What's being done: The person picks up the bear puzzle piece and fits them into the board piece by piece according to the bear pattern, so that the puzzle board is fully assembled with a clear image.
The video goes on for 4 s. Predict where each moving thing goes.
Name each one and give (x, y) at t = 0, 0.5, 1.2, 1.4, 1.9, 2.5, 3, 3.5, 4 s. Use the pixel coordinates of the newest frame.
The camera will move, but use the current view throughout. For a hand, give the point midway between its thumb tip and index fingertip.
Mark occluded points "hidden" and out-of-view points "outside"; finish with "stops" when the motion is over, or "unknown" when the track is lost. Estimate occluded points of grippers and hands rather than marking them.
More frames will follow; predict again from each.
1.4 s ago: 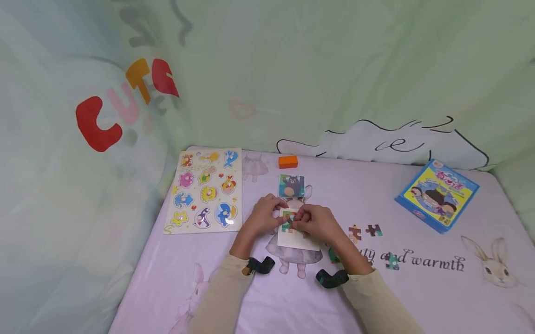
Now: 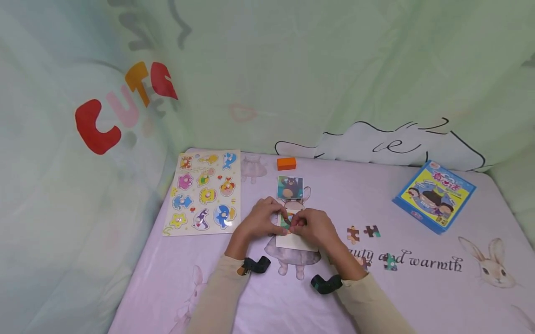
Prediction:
right hand: (304, 228) (305, 228) (335, 221) (348, 219) (362, 229) (363, 231) (365, 232) (364, 231) (361, 229)

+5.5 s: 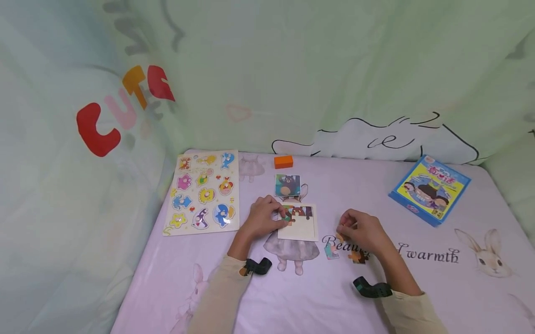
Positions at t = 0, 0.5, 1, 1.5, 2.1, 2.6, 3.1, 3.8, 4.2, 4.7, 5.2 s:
orange-brown jigsaw piece: (341, 236) (332, 233) (314, 227) (299, 223) (294, 222) stops
right hand: (351, 227) (343, 223) (325, 219) (314, 217) (311, 217) (311, 217) (312, 214) (310, 220) stops

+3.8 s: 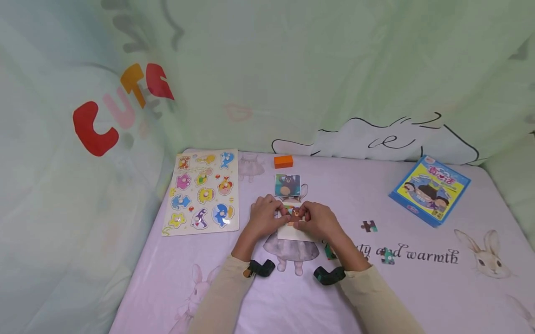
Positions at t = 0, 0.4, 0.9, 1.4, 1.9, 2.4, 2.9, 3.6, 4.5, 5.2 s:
right hand: (310, 221) (310, 221) (310, 224) (310, 223) (310, 221) (326, 214) (366, 212) (383, 223) (381, 228) (382, 228)

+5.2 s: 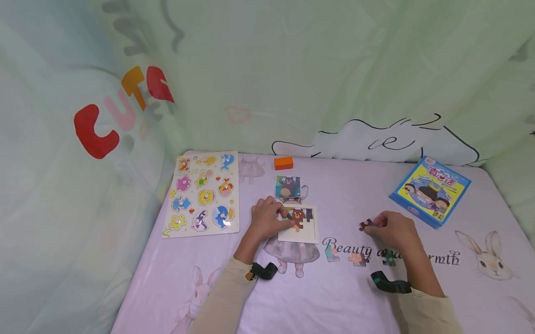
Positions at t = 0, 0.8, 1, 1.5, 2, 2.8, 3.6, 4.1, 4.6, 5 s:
dark brown and teal jigsaw piece: (367, 225) (344, 215) (338, 213) (328, 215) (329, 218) (311, 220) stops
right hand: (382, 229) (357, 219) (351, 218) (342, 220) (344, 222) (326, 220) stops

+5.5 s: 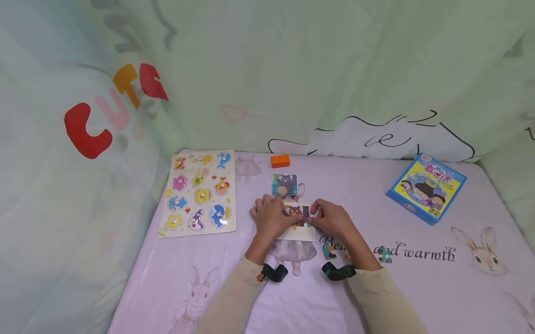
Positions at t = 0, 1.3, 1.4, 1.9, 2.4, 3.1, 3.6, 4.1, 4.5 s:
right hand: (322, 217) (320, 220) (320, 220) (320, 220) (321, 220) (322, 221) (329, 235) (336, 247) (337, 246)

